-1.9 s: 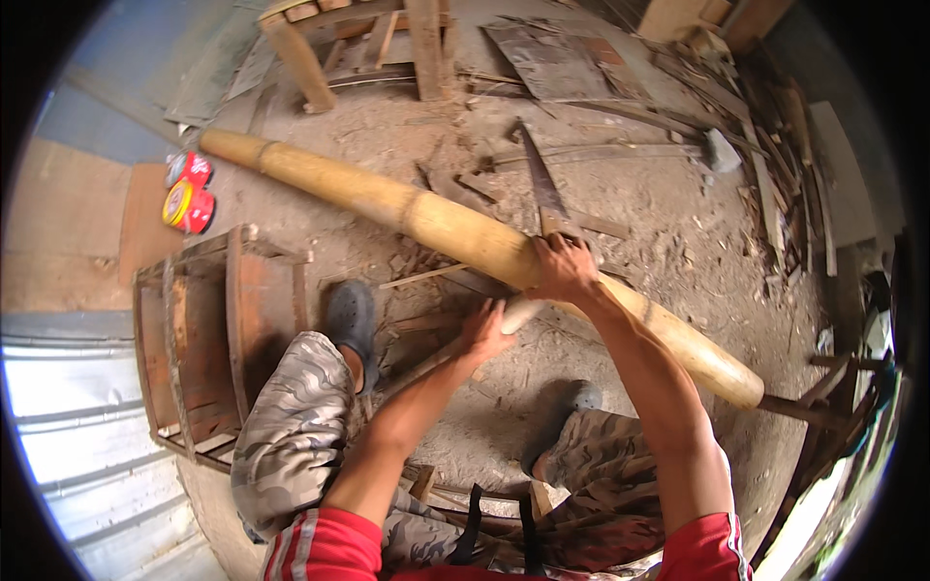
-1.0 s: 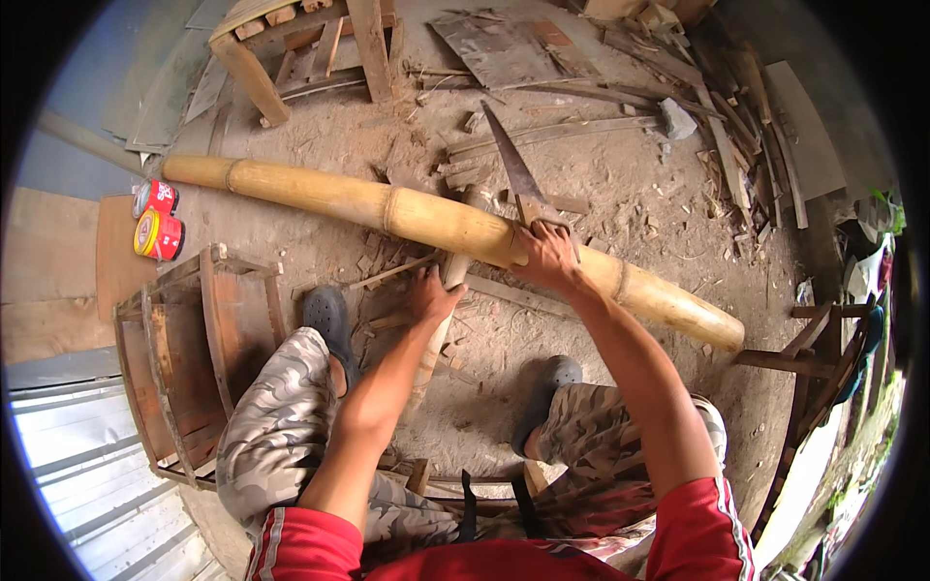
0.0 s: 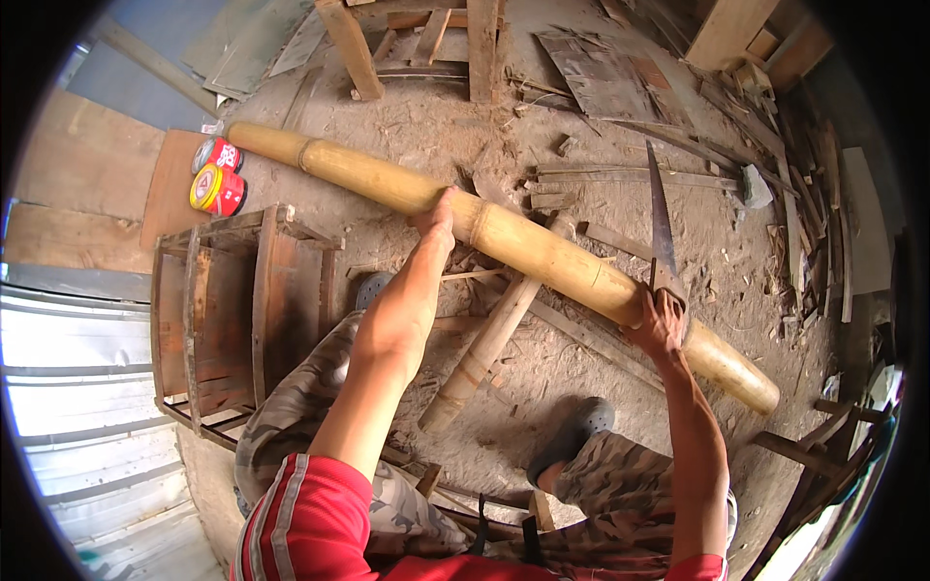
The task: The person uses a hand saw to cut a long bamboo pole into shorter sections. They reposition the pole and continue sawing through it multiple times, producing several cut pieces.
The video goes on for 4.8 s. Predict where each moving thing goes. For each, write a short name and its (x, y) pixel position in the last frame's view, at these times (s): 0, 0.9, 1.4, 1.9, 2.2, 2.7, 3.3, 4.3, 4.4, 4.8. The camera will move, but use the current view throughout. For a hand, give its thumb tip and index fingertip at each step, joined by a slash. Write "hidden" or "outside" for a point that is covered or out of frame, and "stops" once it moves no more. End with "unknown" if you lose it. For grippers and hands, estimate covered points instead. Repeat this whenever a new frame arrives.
hand saw with wooden handle: (663, 237) (636, 216) (632, 215) (637, 217) (640, 221) (545, 307) (470, 338) stops
long thin wooden slat: (584, 337) (584, 337) (584, 337) (584, 337) (584, 337) (584, 337) (584, 337) (596, 345) (589, 357) (653, 386)
left hand: (447, 185)/(408, 215) (421, 210)/(403, 228) (492, 370)/(460, 348) (486, 370)/(457, 343) (490, 367)/(455, 335) (507, 332)/(492, 323) (488, 359)/(479, 362) (482, 375)/(473, 377) stops
right hand: (623, 329)/(642, 276) (601, 313)/(618, 270) (601, 314)/(617, 264) (600, 316)/(617, 269) (601, 308)/(618, 276) (557, 390)/(550, 370) (526, 416)/(530, 386) (579, 350)/(594, 334) (575, 359)/(593, 343) (655, 400)/(675, 391)

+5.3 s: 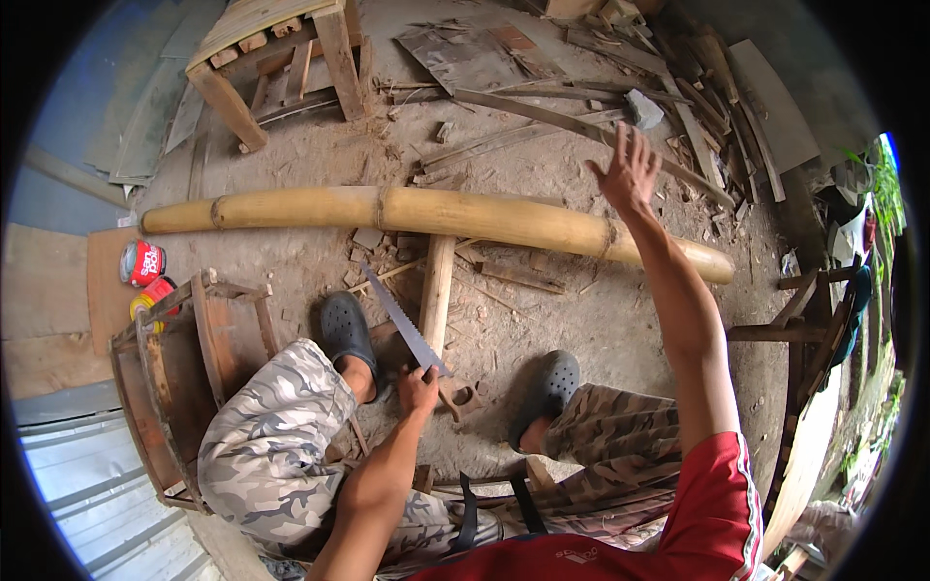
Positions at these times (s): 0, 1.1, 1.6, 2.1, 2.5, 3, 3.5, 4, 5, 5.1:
long yellow bamboo pole: (421, 211) (435, 227) (427, 231) (442, 233) (442, 233) (461, 235) (430, 236) (428, 232) (433, 223) (433, 223)
hand saw with wooden handle: (418, 344) (453, 232) (459, 234) (512, 249) (512, 282) (513, 305) (513, 287) (505, 293) (505, 283) (512, 277)
long thin wooden slat: (596, 132) (562, 153) stops
left hand: (433, 367)/(424, 369) (452, 260)/(439, 258) (466, 247)/(457, 244) (511, 266)/(496, 271) (515, 290)/(501, 303) (484, 248)/(470, 221) (489, 241)/(475, 209) (495, 240)/(468, 207) (499, 219)/(473, 220) (498, 219)/(472, 219)
right hand: (583, 169)/(609, 131) (550, 274)/(539, 220) (485, 324)/(498, 282) (481, 340)/(514, 297) (501, 356)/(528, 323) (503, 355)/(526, 325) (499, 356)/(523, 330) (494, 352)/(515, 331) (492, 349)/(510, 324) (499, 346)/(516, 322)

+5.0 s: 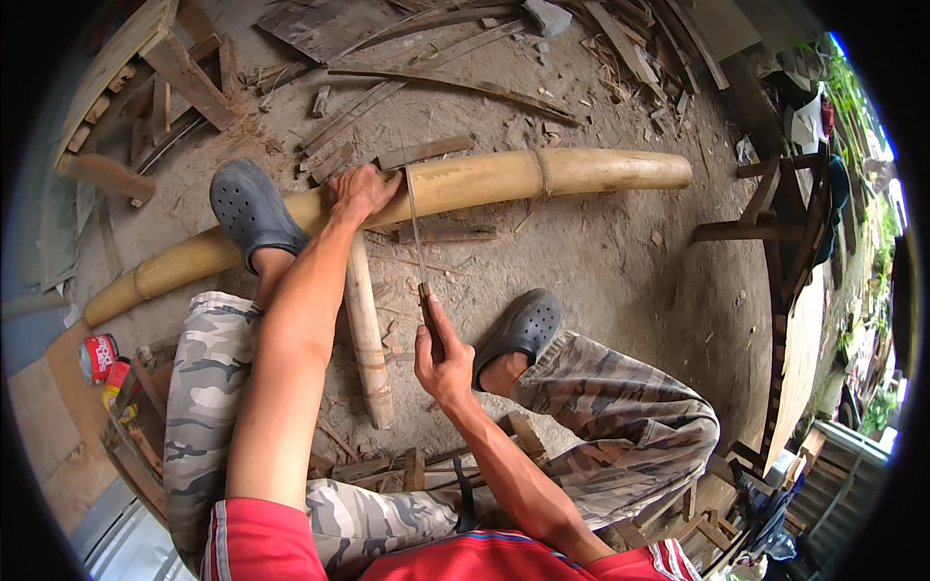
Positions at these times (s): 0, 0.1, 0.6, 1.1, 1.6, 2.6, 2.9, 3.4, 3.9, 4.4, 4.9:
long yellow bamboo pole: (331, 208) (330, 207) (326, 214) (322, 221) (321, 219) (329, 209) (325, 212) (343, 205) (325, 217) (346, 221) (365, 239)
hand saw with wooden handle: (418, 254) (422, 247) (419, 273) (428, 271) (429, 267) (419, 239) (430, 284) (498, 282) (579, 285) (607, 299) (594, 299)
left hand: (401, 178)/(375, 187) (400, 179)/(373, 187) (394, 189)/(371, 169) (400, 215)/(371, 175) (400, 204)/(371, 172) (407, 180)/(379, 182) (407, 177)/(380, 181) (385, 228)/(375, 163) (326, 252)/(314, 190) (335, 255)/(330, 193) (358, 271)/(353, 211)
right hand: (425, 331)/(436, 298) (430, 328)/(441, 295) (426, 342)/(438, 306) (444, 348)/(454, 317) (439, 344)/(449, 312) (425, 311)/(443, 273) (440, 359)/(453, 315) (513, 365)/(513, 322) (593, 375)/(597, 340) (617, 391)/(624, 357) (606, 393)/(614, 359)

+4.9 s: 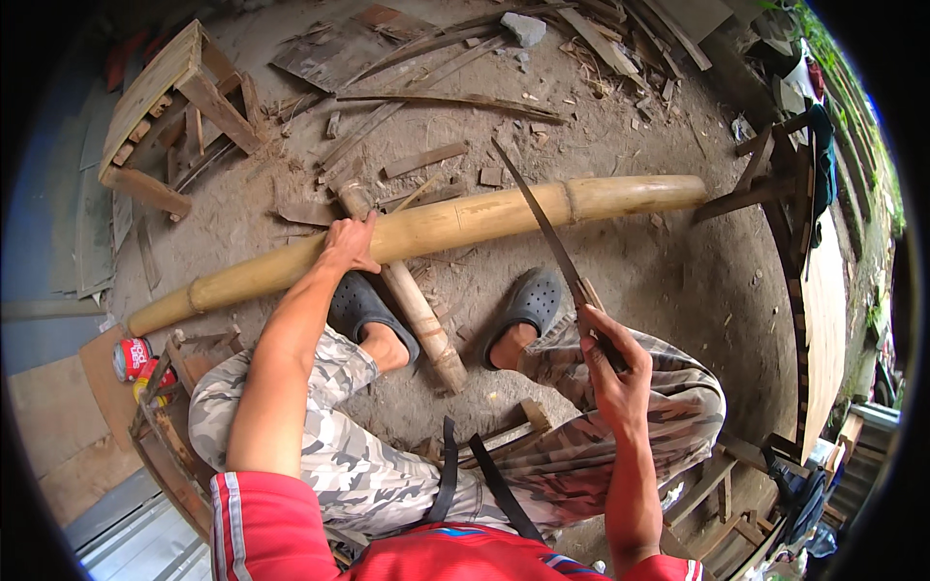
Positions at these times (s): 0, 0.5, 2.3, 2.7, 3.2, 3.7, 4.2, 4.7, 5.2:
hand saw with wooden handle: (561, 254) (552, 273) (494, 282) (484, 264) (489, 262) (472, 216) (474, 214) (473, 213) (468, 224)
left hand: (373, 268)/(366, 216) (373, 273)/(367, 217) (461, 205)/(434, 221) (460, 204)/(432, 219) (457, 200)/(434, 213) (460, 198)/(433, 215) (459, 193)/(436, 213) (458, 195)/(438, 217) (445, 190)/(430, 211)
right hand: (585, 344)/(590, 310) (580, 383)/(588, 347) (503, 358)/(518, 326) (492, 331)/(502, 297) (503, 335)/(511, 296) (485, 274)/(491, 239) (488, 272)/(493, 237) (486, 270)/(492, 237) (484, 287)/(489, 249)

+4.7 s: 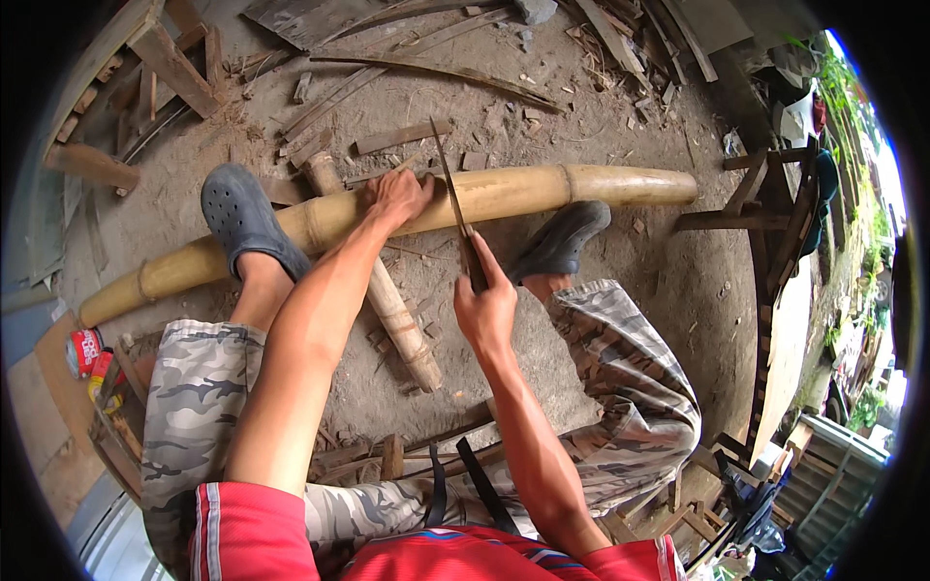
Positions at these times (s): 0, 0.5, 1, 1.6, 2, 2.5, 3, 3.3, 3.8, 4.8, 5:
hand saw with wooden handle: (458, 212) (453, 226) (463, 268) (460, 227) (476, 271) (475, 283) (456, 254) (468, 261) (483, 288) (458, 227) (456, 207)
left hand: (436, 180)/(410, 202) (422, 174)/(402, 195) (420, 174)/(400, 191) (419, 237)/(405, 161) (414, 234)/(400, 164) (415, 230)/(397, 163) (407, 240)/(391, 175) (412, 238)/(396, 173) stops
right hand: (469, 279)/(477, 240) (466, 300)/(474, 256) (479, 352)/(480, 305) (453, 297)/(484, 251) (488, 348)/(505, 305) (486, 359)/(494, 309) (472, 338)/(479, 286) (487, 355)/(492, 303) (497, 374)/(504, 322) (466, 303)/(477, 252) (459, 277)/(472, 230)

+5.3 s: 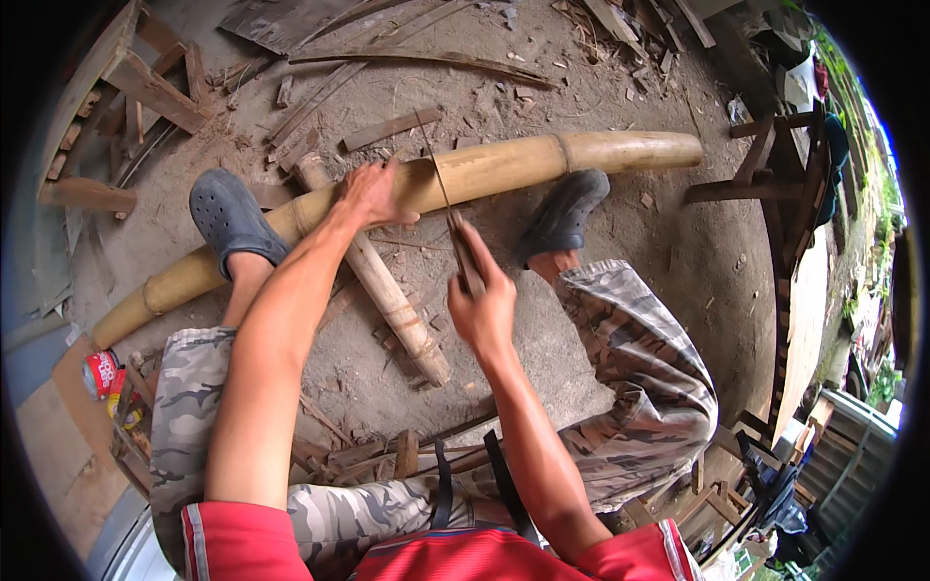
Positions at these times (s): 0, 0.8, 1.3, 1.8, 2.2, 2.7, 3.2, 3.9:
hand saw with wooden handle: (445, 199) (457, 249) (450, 185) (446, 168) (447, 176) (446, 155) (449, 169) (453, 213)
right hand: (459, 277)/(469, 226) (475, 336)/(481, 277) (462, 247)/(472, 196) (456, 219)/(466, 181) (457, 236)/(467, 191) (455, 213)/(468, 170) (463, 231)/(472, 186) (477, 289)/(482, 234)

